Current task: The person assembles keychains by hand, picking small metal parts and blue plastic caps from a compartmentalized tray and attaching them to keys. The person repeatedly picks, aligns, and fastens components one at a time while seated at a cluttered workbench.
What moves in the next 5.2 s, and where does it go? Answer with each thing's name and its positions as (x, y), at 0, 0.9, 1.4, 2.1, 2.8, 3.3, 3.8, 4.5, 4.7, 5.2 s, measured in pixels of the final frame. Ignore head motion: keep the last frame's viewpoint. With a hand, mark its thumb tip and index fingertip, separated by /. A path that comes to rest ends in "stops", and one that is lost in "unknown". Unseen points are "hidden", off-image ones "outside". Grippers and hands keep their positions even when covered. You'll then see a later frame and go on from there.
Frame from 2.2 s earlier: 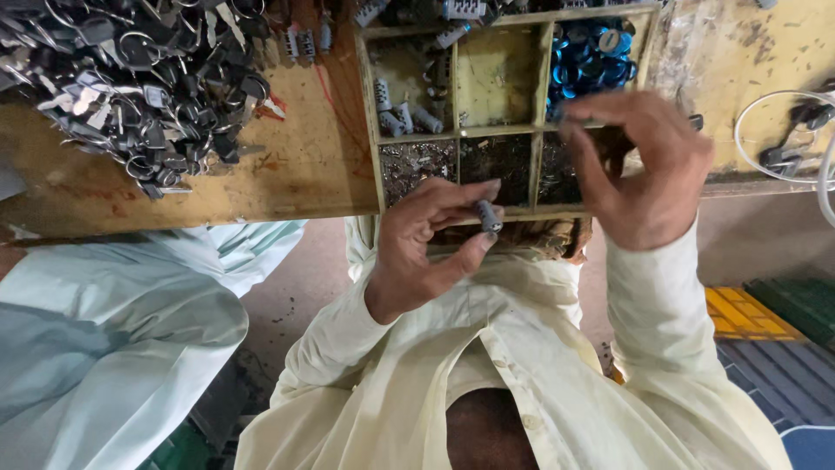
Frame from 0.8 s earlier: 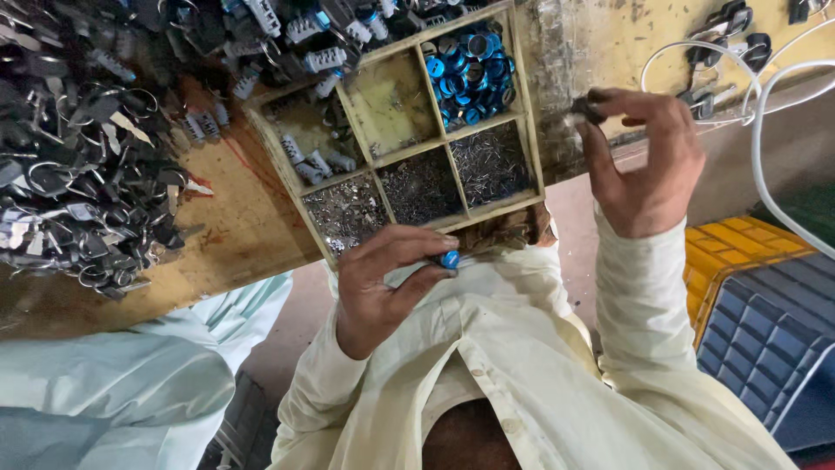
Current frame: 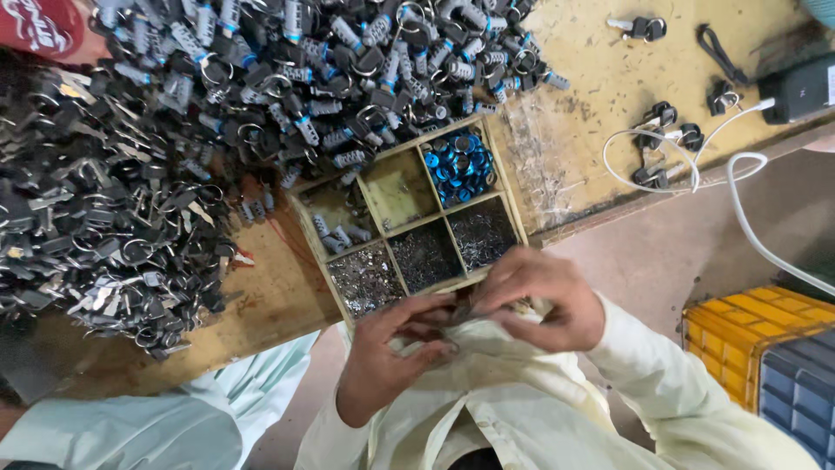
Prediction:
grey lock cylinder: (454, 320) (539, 175) stops
black-headed keys on a ring: (472, 311) (561, 191) stops
small metal lock part: hidden hidden (373, 297) (385, 304) (425, 300) (427, 308) (424, 307) (441, 293) (436, 290) (376, 319)
left hand: (448, 349)/(443, 311) (380, 313)/(369, 301) (371, 309)/(366, 291) (375, 313)/(375, 303) (414, 308)/(418, 293) (420, 318)/(418, 304) (418, 317)/(414, 306) (430, 298)/(446, 292) (426, 302)/(441, 290) (376, 337)/(372, 318)
right hand: (495, 313)/(487, 303) (432, 281)/(428, 268) (426, 293)/(426, 282) (429, 302)/(430, 289) (444, 298)/(441, 295) (440, 280)/(456, 272) (456, 262)/(458, 257) (450, 299)/(459, 293) (443, 300)/(454, 293) (397, 326)/(379, 320)

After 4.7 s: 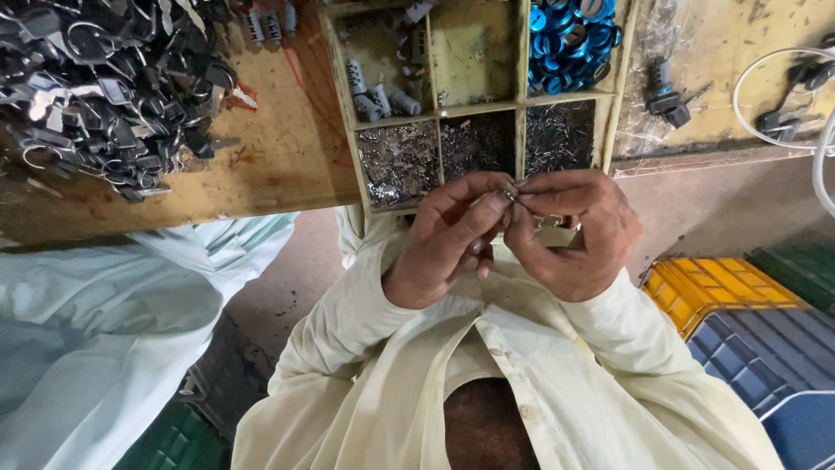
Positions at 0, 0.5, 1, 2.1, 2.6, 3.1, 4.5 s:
grey lock cylinder: (406, 102) (406, 102) (406, 102) (462, 201) (518, 217) (500, 189) (478, 184)
small metal lock part: (510, 192) (425, 209) (358, 189) hidden hidden hidden hidden
left hand: (494, 203)/(511, 193) (416, 230)/(416, 206) (351, 199)/(346, 185) (450, 218)/(427, 208) (460, 278)/(476, 227) (458, 253)/(460, 219) (451, 218)/(466, 180)
right hand: (514, 206)/(539, 202) (452, 226)/(437, 214) (382, 104)/(389, 87) (477, 218)/(460, 207) (482, 254)/(500, 248) (518, 69)/(529, 54) (492, 199)/(497, 167)

